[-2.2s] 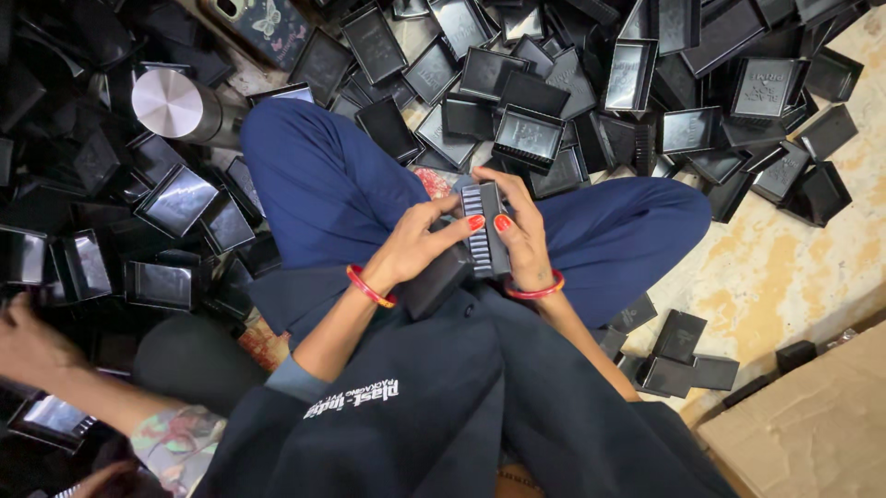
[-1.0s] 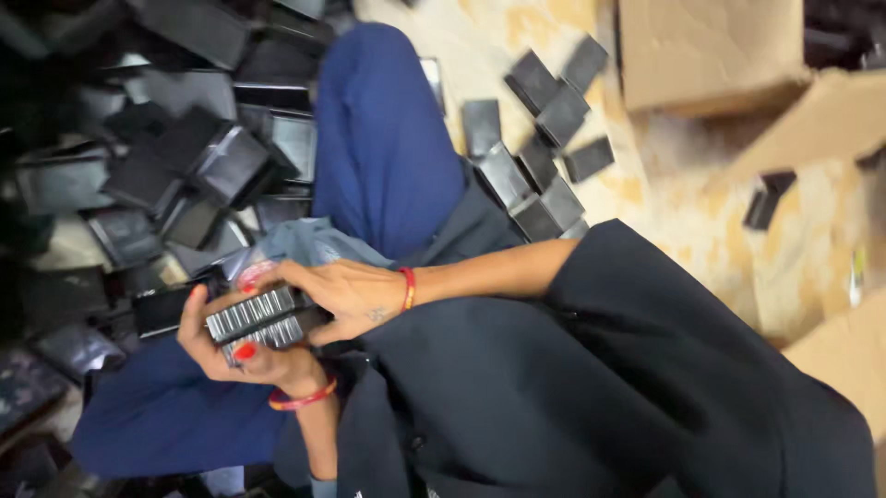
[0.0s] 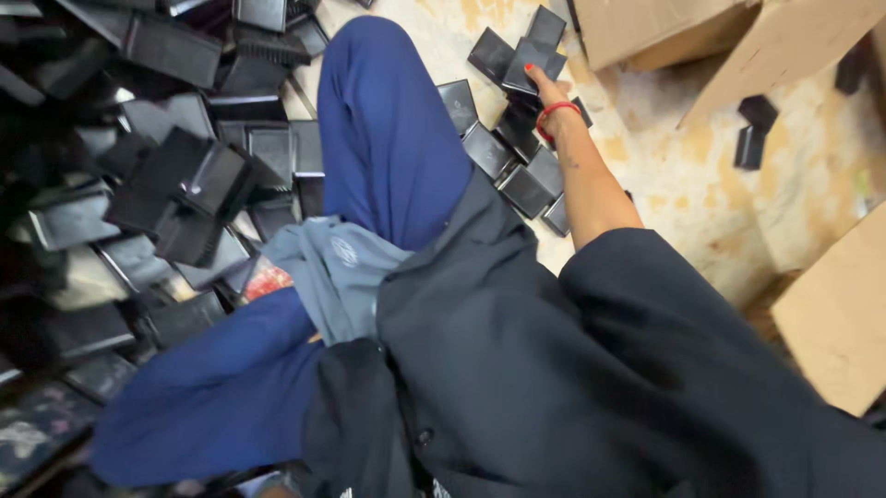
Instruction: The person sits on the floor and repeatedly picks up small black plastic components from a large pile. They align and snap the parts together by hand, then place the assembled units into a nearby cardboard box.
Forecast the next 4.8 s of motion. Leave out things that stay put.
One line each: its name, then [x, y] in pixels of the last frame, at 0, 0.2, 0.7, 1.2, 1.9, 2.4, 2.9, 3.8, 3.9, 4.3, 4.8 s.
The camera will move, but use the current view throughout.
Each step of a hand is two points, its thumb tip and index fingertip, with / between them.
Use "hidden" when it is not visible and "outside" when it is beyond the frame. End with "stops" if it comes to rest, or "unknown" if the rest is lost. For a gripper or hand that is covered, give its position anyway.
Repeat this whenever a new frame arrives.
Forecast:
pair of black ribbed plastic boxes: [532, 69] [515, 77] [518, 90] hidden hidden hidden hidden hidden hidden hidden hidden
closed black plastic box: [577, 113] [577, 113] [577, 113] [577, 113] [577, 113] [569, 135] [615, 147] hidden hidden hidden hidden
closed black plastic box: hidden hidden [591, 215] [591, 215] [599, 191] [570, 142] [649, 187] hidden hidden hidden hidden
closed black plastic box: hidden hidden [560, 183] [560, 183] [555, 189] [515, 172] [595, 176] hidden hidden hidden hidden
closed black plastic box: hidden hidden hidden [521, 145] [521, 145] [501, 166] [577, 158] hidden hidden hidden hidden
closed black plastic box: hidden hidden hidden [538, 163] [538, 163] [538, 163] [538, 163] [538, 163] [526, 164] [489, 170] [473, 60]
closed black plastic box: hidden hidden hidden hidden [614, 148] [614, 148] [614, 148] [614, 148] [614, 148] [620, 170] [600, 6]
left hand: outside outside/[369, 476] [467, 367]/[518, 303] [572, 233]/[591, 207] [540, 208]/[546, 182] [502, 195]/[493, 156] [589, 166]/[568, 150] [664, 225]/[686, 166] [584, 172]/[606, 129] [487, 152]/[488, 142] [507, 69]/[467, 25]
right hand: [518, 44]/[535, 66] [496, 69]/[556, 72] [503, 120]/[545, 63] [779, 298]/[818, 292] [566, 208]/[585, 205] [535, 160]/[561, 136] [635, 200]/[607, 172] [785, 391]/[831, 417] unknown

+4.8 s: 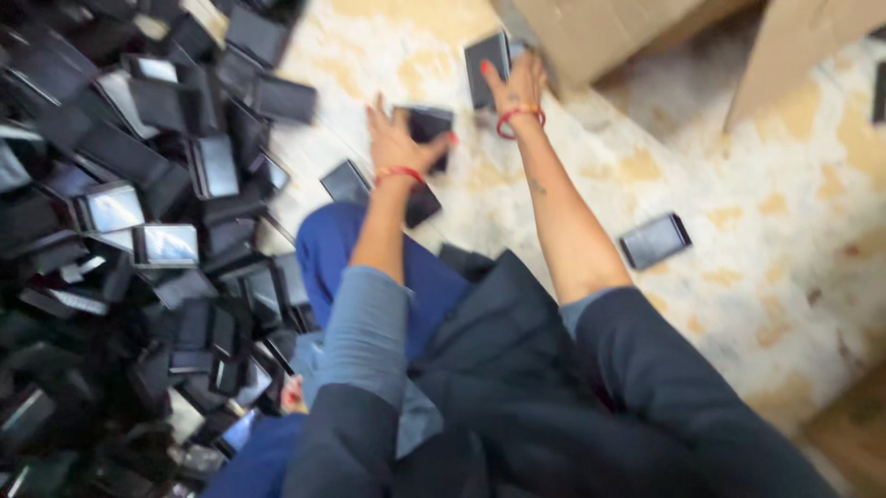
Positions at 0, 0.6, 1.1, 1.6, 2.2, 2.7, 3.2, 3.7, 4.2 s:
closed black plastic box: [487, 69] [434, 165] [436, 193] [467, 228] [389, 406] outside outside outside outside
closed black plastic box: [422, 136] [361, 119] [426, 191] [458, 246] [368, 427] outside outside outside outside
closed black plastic box: [419, 203] [419, 203] [437, 207] [473, 204] [395, 372] [375, 463] outside outside [336, 479]
closed black plastic box: [415, 142] [380, 111] [413, 200] [454, 220] [396, 417] outside outside outside outside
closed black plastic box: [496, 76] [410, 146] hidden hidden hidden hidden hidden hidden hidden
closed black plastic box: [346, 183] [346, 183] [346, 183] [346, 183] [346, 183] [346, 183] [346, 183] [369, 198] [349, 176]
pair of closed black plastic boxes: hidden hidden hidden hidden [420, 344] [454, 256] [511, 298] [352, 186] [352, 219]
left hand: [461, 130]/[407, 100] [373, 108]/[361, 102] [427, 185]/[414, 182] [461, 253]/[427, 209] [382, 462]/[386, 453] outside outside outside outside
right hand: [469, 50]/[512, 33] [444, 168]/[454, 141] [430, 187]/[436, 154] [464, 279]/[466, 192] outside/[372, 383] [449, 274]/[466, 224] [493, 303]/[522, 276] [333, 185]/[364, 168] [331, 222]/[366, 146]

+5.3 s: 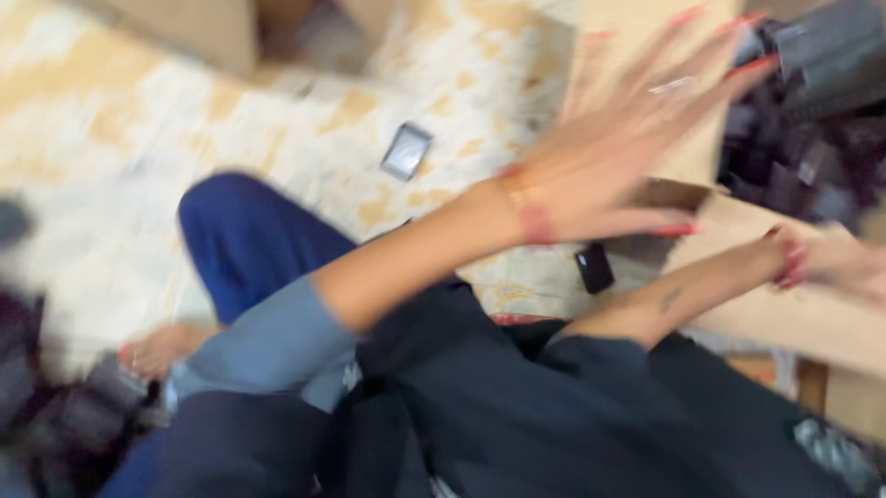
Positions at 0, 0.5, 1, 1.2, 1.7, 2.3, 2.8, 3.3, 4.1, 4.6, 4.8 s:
black ribbed plastic box half: hidden hidden hidden hidden hidden hidden outside outside outside [113, 482] outside
black plastic box half: hidden hidden hidden hidden hidden hidden hidden hidden outside [108, 442] [59, 447]
left hand: [698, 234]/[764, 53] outside outside outside outside [145, 442]/[123, 451] outside outside outside [89, 492]/[82, 481] outside
right hand: outside outside [143, 401]/[81, 426] [129, 434]/[85, 446] outside [9, 491]/outside [104, 485]/[73, 497] outside [49, 487]/outside [95, 446]/[99, 426] [19, 448]/[16, 442]

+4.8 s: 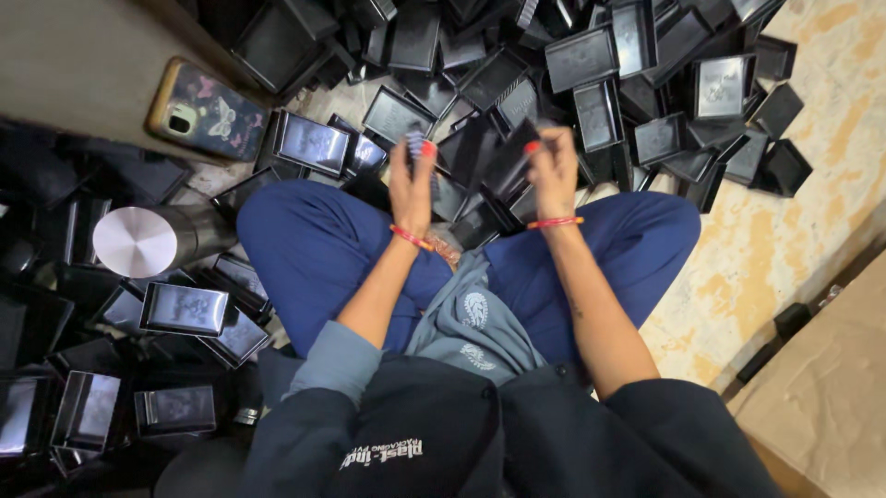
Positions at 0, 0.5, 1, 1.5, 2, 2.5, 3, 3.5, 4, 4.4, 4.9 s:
black ribbed plastic box half: [417, 155] [452, 186] [462, 193] [478, 208] [433, 161] [442, 289] [434, 285] [441, 286] [445, 290] [443, 292] [437, 264]
black plastic box half: [509, 159] [475, 180] [481, 191] [486, 201] [455, 160] hidden hidden hidden hidden hidden hidden
black ribbed plastic box half: hidden hidden hidden hidden hidden [431, 220] [450, 228] [460, 229] [473, 244] [472, 243] [474, 225]
black plastic box half: hidden hidden hidden hidden hidden hidden [458, 137] [496, 209] [518, 216] [483, 233] [479, 220]
left hand: [428, 146]/[412, 133] [454, 174]/[465, 158] [458, 175]/[466, 167] [500, 218]/[497, 192] [434, 175]/[405, 137] [440, 229]/[429, 198] [433, 219]/[452, 201] [448, 222]/[460, 200] [467, 235]/[472, 223] [474, 236]/[470, 220] [398, 202]/[443, 188]
right hand: [531, 144]/[533, 136] [479, 168]/[508, 121] [485, 161]/[488, 123] [484, 178]/[490, 168] [473, 180]/[475, 178] [459, 252]/[462, 246] [452, 159]/[439, 107] [514, 215]/[496, 171] [538, 228]/[525, 171] [485, 252]/[483, 200] [479, 238]/[493, 199]

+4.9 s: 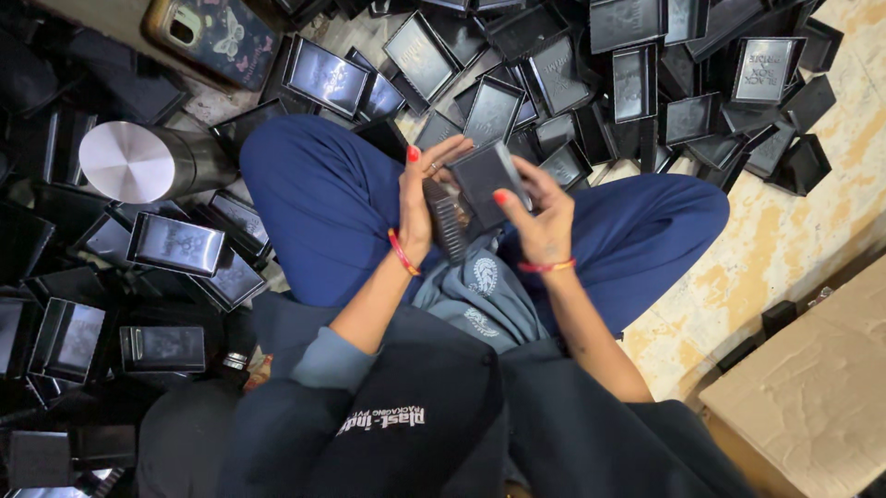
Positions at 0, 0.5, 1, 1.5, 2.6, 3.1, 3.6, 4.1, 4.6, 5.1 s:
black ribbed plastic box half: [487, 184] [455, 204] hidden hidden hidden hidden hidden hidden hidden hidden
black plastic box half: [493, 180] [462, 205] hidden hidden hidden hidden hidden hidden hidden hidden
black ribbed plastic box half: hidden hidden hidden hidden [570, 87] [497, 176] [512, 200] [514, 208] [474, 175] [500, 203]
black plastic box half: hidden hidden hidden hidden [660, 173] [518, 175] [521, 193] [522, 205] [519, 180] [515, 196]
left hand: [411, 150]/[459, 141] [405, 153]/[446, 170] [449, 152]/[463, 143] [473, 168]/[478, 155] [581, 113]/[575, 41] [499, 173]/[488, 137] [536, 222]/[513, 161] [509, 227]/[499, 190] [476, 182]/[470, 155] [513, 231]/[497, 190]
right hand: [491, 198]/[511, 159] [450, 246]/[473, 200] [669, 262]/[653, 271] [504, 175]/[530, 158] [688, 173]/[655, 125] [524, 172]/[524, 130] [535, 170]/[516, 148] [554, 160]/[530, 173] [532, 169]/[518, 136] [514, 170]/[521, 157]

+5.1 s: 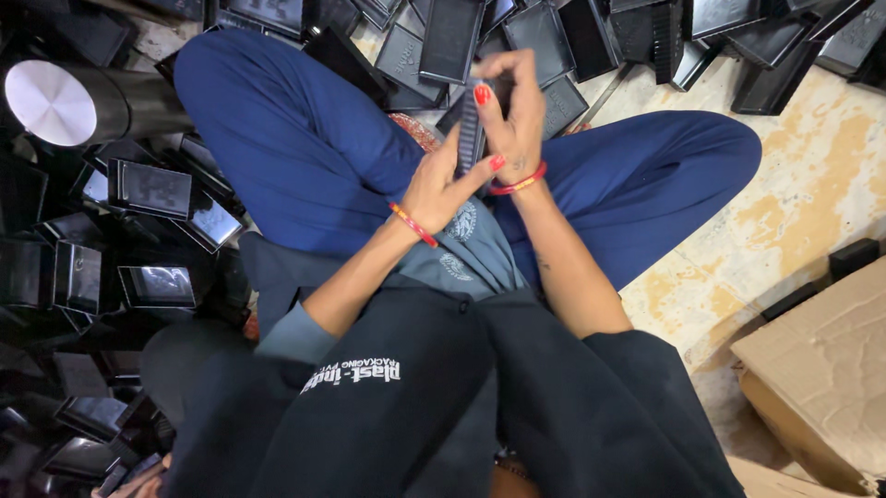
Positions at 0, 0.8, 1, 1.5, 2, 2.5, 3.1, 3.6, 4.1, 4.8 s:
black ribbed plastic box half: [471, 127] [411, 129] [413, 167] [406, 176] [414, 171] [421, 169] [417, 165] [432, 165] [436, 159] [434, 169]
black plastic box half: [487, 118] [399, 132] hidden hidden hidden hidden hidden hidden hidden hidden
black plastic box half: hidden [471, 27] [423, 76] [409, 99] [419, 90] [427, 95] [420, 87] [441, 63] [442, 86] [443, 107]
black ribbed plastic box half: hidden hidden hidden hidden hidden hidden outside [476, 82] [464, 66] [458, 102]
left hand: [489, 160]/[474, 114] [376, 58]/[406, 62] [424, 82]/[448, 77] [353, 79]/[437, 62] [375, 68]/[446, 53] [383, 71]/[442, 60] [379, 68]/[428, 54] [441, 93]/[458, 84] [452, 86]/[465, 94] [439, 78]/[461, 69]
right hand: [476, 85]/[491, 69] [453, 67]/[474, 52] [442, 123]/[456, 114] [386, 4]/outside [466, 3]/outside outside outside [480, 103]/[490, 47] [488, 75]/[488, 45] [459, 91]/[464, 43]

